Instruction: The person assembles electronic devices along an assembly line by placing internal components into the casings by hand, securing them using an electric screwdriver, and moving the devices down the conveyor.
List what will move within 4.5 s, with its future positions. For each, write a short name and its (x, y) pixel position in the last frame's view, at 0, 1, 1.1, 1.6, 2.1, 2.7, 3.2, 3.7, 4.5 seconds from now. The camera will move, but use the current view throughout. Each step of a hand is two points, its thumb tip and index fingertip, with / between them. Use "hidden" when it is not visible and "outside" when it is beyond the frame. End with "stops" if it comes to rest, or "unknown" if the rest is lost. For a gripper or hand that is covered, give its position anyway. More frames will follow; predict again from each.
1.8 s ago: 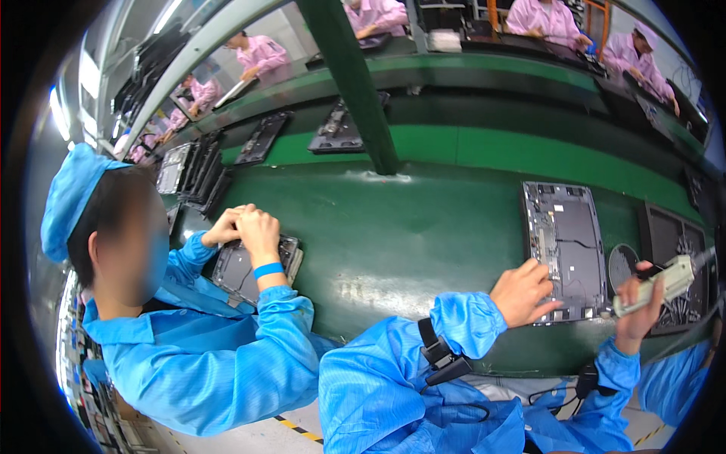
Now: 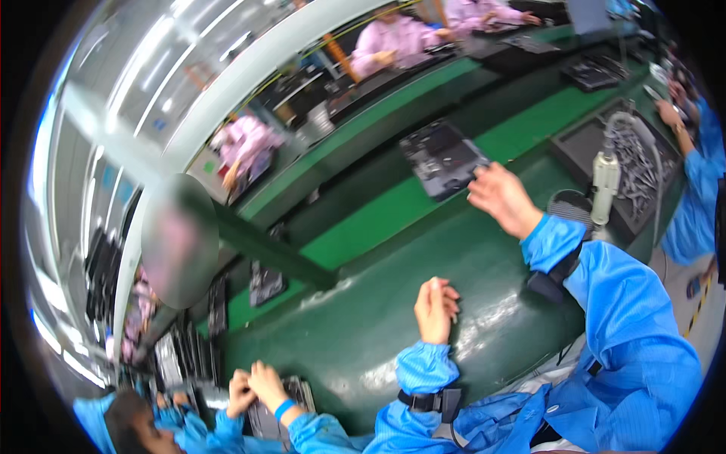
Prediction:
black laptop casing: (442, 159) (408, 180) stops
left hand: (433, 279)/(446, 282) (463, 250)/(461, 257) (464, 250)/(463, 257) (469, 251)/(468, 257) (471, 252)/(470, 258) (492, 232)/(487, 237) (525, 310)/(526, 317) outside (431, 215)/(425, 213)
right hand: (481, 169)/(478, 166) (478, 266)/(481, 270) (477, 268)/(480, 271) (477, 274)/(481, 273) (482, 277)/(480, 275) (501, 271)/(499, 272) (482, 393)/(478, 392) (574, 364)/(570, 358) (505, 409)/(502, 403)

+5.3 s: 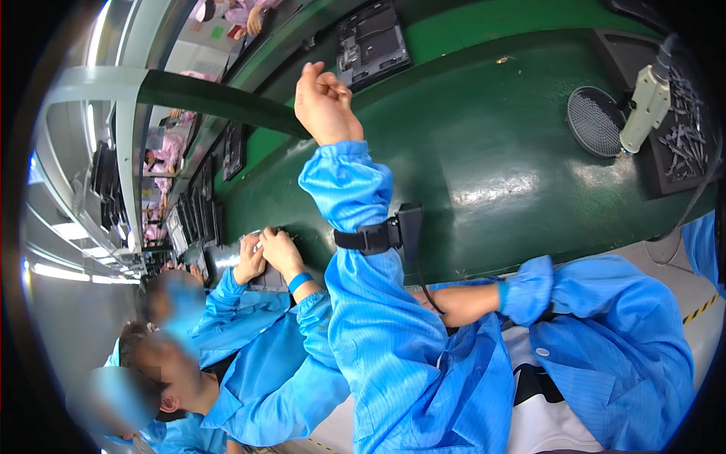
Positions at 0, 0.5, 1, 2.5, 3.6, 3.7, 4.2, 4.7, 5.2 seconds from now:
left hand: (305, 67)/(320, 66) (328, 76)/(343, 76) (322, 71)/(327, 72) (315, 168)/(330, 165) (283, 237)/(294, 228) (259, 406)/(264, 397) (312, 327)/(321, 324) (248, 394)/(255, 390) (252, 369)/(259, 369)
right hand: (428, 329)/(406, 303) (402, 272)/(393, 243) (397, 335)/(387, 322) (449, 330)/(444, 326) (526, 304)/(516, 296) (511, 305)/(509, 300) (498, 317)/(499, 311) (496, 303)/(496, 299) (521, 301)/(517, 294)

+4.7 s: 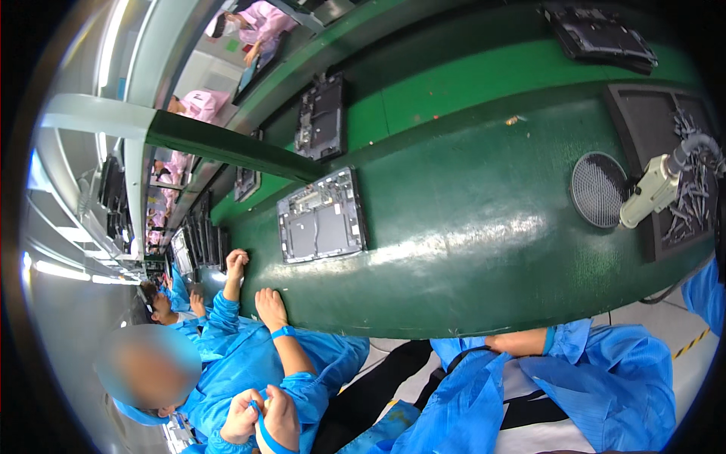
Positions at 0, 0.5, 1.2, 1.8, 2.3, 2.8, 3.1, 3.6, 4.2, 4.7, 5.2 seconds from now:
stack of black laptop casings: (598, 37) (598, 37) (598, 37) (598, 37) (598, 37) (598, 37) (598, 37) (598, 37) (602, 24) (514, 32) (331, 243)
left hand: (256, 415)/(262, 411) (259, 390)/(265, 390) (255, 307)/(259, 307) (264, 242)/(265, 246) (300, 260)/(296, 235) (474, 349)/(483, 332) (461, 350)/(481, 335) (490, 65)/(478, 75) (521, 48)/(509, 60) (466, 78)/(468, 82) (366, 285)/(374, 272)
right hand: (493, 346)/(493, 342) (516, 345)/(513, 339) (567, 345)/(568, 334) (561, 337)/(559, 327) (562, 343)/(563, 337) (558, 363)/(556, 350) (520, 292)/(518, 287) (494, 181)/(491, 186) (489, 184)/(486, 187) (501, 168)/(494, 174) (462, 208)/(458, 198)

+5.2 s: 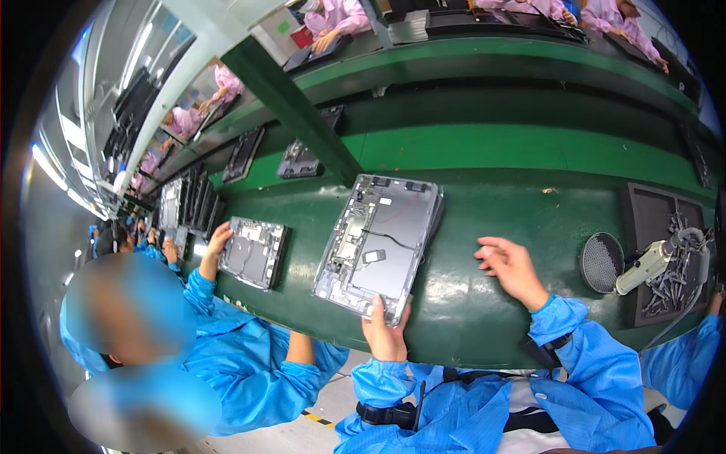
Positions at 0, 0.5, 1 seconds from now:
stack of black laptop casings: (378, 244) (381, 236) (399, 231)
left hand: (374, 300)/(381, 290) (320, 291)/(319, 284) (322, 284)/(337, 267)
right hand: (484, 251)/(480, 242) (422, 273)/(431, 247) (407, 275)/(421, 236)

